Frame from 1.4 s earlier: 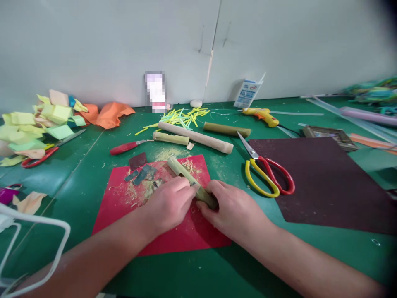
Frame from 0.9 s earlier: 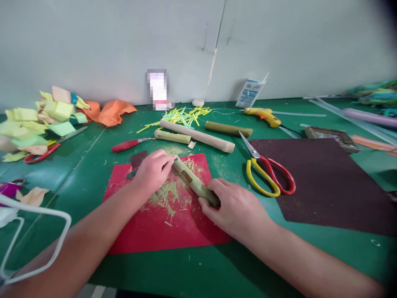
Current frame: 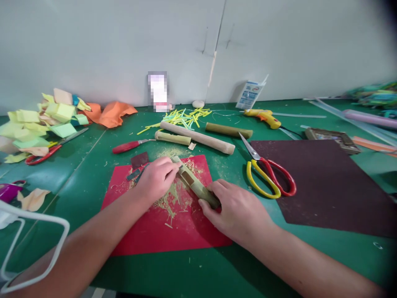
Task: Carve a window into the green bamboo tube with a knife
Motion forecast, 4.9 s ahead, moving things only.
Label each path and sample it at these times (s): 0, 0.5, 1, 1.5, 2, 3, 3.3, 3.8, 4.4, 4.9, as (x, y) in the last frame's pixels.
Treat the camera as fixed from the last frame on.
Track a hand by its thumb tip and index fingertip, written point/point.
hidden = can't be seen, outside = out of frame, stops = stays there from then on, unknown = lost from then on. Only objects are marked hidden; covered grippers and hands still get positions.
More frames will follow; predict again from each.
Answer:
small gray-blue sandpaper piece: (179, 165) (177, 164) (181, 171) (176, 164) (173, 159) (174, 160) (180, 168) (180, 166) (181, 171) (184, 172)

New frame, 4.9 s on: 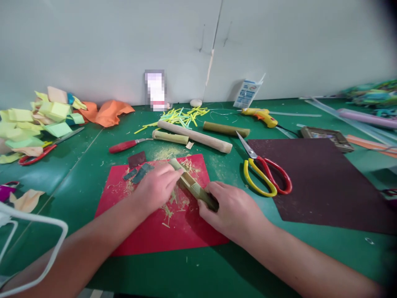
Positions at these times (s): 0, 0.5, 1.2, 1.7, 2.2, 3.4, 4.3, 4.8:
small gray-blue sandpaper piece: (181, 171) (181, 170) (180, 168) (180, 168) (175, 162) (182, 170) (185, 176) (174, 163)

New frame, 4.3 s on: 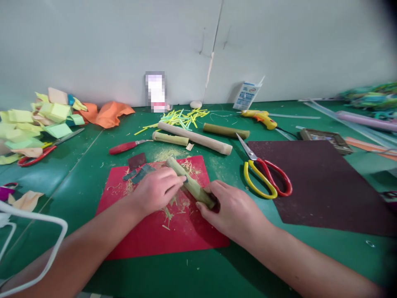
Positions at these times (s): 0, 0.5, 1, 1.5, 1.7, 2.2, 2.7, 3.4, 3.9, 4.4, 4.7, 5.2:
small gray-blue sandpaper piece: (185, 178) (174, 165) (177, 167) (175, 168) (173, 165) (171, 164) (166, 160) (161, 159) (161, 160) (160, 161) (163, 163) (169, 161)
left hand: (179, 178)/(183, 177) (179, 174)/(179, 176) (182, 176)/(183, 179) (175, 171)/(179, 166) (174, 168)/(175, 167) (169, 165)/(172, 163) (166, 164)/(166, 162) (166, 161)/(162, 158) (166, 162)/(159, 165) (166, 164)/(160, 167) (166, 161)/(162, 167) (169, 166)/(165, 164)

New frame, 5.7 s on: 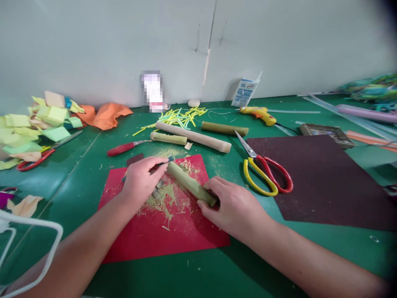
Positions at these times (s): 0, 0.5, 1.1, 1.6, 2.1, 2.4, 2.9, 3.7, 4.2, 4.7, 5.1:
small gray-blue sandpaper piece: (170, 160) (176, 167) (184, 174) (178, 169) (167, 158) (168, 159) (179, 171) (190, 182) (189, 183) (167, 158) (194, 186)
left hand: (166, 166)/(169, 161) (173, 172)/(178, 169) (176, 176)/(179, 175) (177, 175)/(179, 178) (176, 173)/(177, 178) (177, 175)/(179, 178) (178, 177)/(180, 179) (179, 179)/(179, 183) (181, 183)/(183, 184) (175, 174)/(177, 177) (182, 182)/(184, 184)

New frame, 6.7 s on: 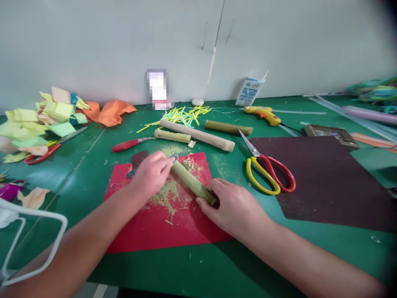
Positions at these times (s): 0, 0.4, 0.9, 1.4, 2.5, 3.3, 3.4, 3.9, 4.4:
small gray-blue sandpaper piece: (173, 158) (195, 183) (179, 167) (188, 172) (180, 166) (177, 163) (175, 160) (189, 175) (192, 179)

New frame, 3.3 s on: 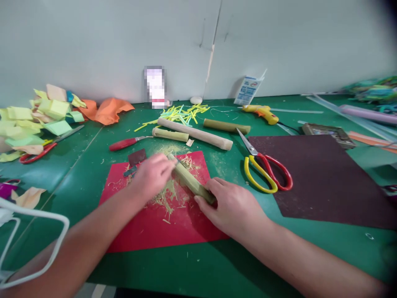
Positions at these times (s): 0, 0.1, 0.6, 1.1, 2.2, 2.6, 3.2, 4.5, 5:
small gray-blue sandpaper piece: (174, 161) (172, 159) (186, 173) (189, 178) (170, 156) (182, 169) (172, 158) (194, 183) (173, 158)

